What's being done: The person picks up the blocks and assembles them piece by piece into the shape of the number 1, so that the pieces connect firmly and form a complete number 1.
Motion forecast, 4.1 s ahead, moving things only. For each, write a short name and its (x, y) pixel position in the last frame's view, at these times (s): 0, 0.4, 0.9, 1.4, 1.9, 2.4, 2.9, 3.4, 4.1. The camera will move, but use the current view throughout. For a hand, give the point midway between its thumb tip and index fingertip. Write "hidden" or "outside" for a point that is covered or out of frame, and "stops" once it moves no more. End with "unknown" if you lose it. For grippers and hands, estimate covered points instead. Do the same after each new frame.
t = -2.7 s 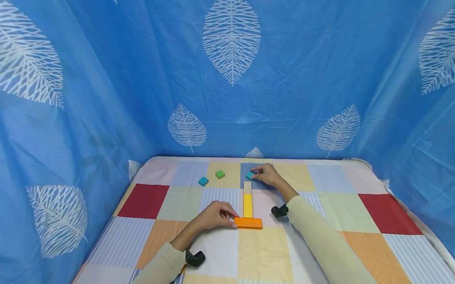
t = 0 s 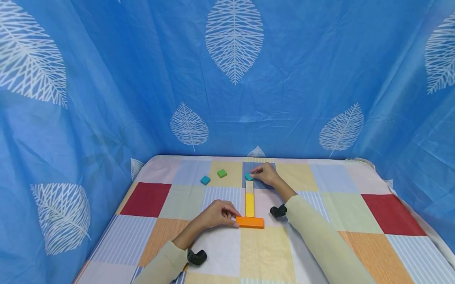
left hand: (241, 223) (241, 223) (241, 223) (241, 223) (241, 223) (241, 221) (241, 217) (234, 209) (225, 181)

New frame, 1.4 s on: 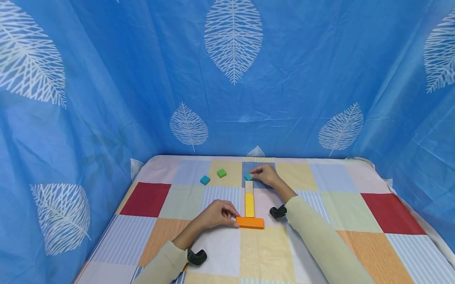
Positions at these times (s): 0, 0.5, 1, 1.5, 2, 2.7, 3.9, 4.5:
left hand: (241, 223) (241, 223) (241, 221) (241, 217) (234, 208) (224, 181) (223, 176) (224, 175)

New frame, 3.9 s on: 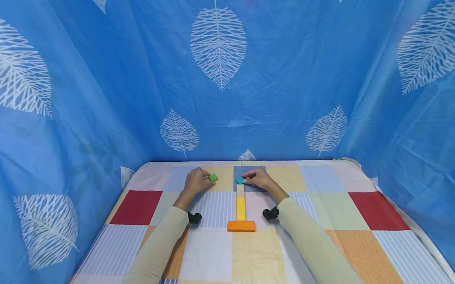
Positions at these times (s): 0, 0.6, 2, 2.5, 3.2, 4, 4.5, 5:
green square block: (213, 177) (215, 176) (229, 182) stops
left hand: (214, 180) (215, 179) (230, 185) stops

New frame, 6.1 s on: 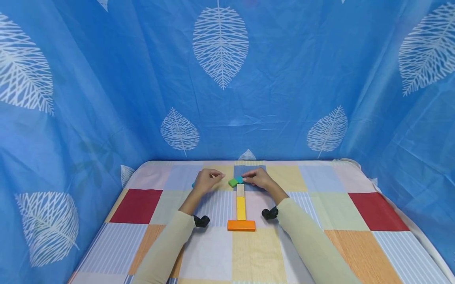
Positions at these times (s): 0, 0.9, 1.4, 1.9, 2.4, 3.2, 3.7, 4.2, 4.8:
blue square block: (194, 185) (194, 185) (194, 185) (197, 184) (197, 184) (197, 185) (198, 184) (201, 185) (208, 185)
left hand: (225, 176) (210, 171) (200, 178) (196, 185) (197, 187) (197, 188) (197, 188) (201, 187) (208, 188)

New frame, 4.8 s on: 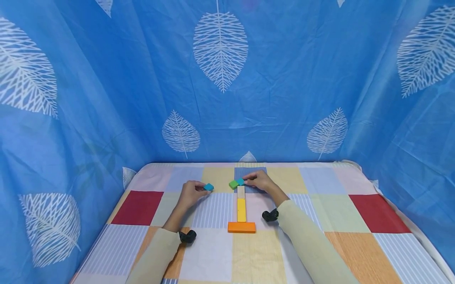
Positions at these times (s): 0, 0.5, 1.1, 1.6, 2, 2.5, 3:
blue square block: (208, 187) (217, 188) (225, 189) (228, 189) stops
left hand: (209, 190) (217, 191) (226, 191) (229, 192) stops

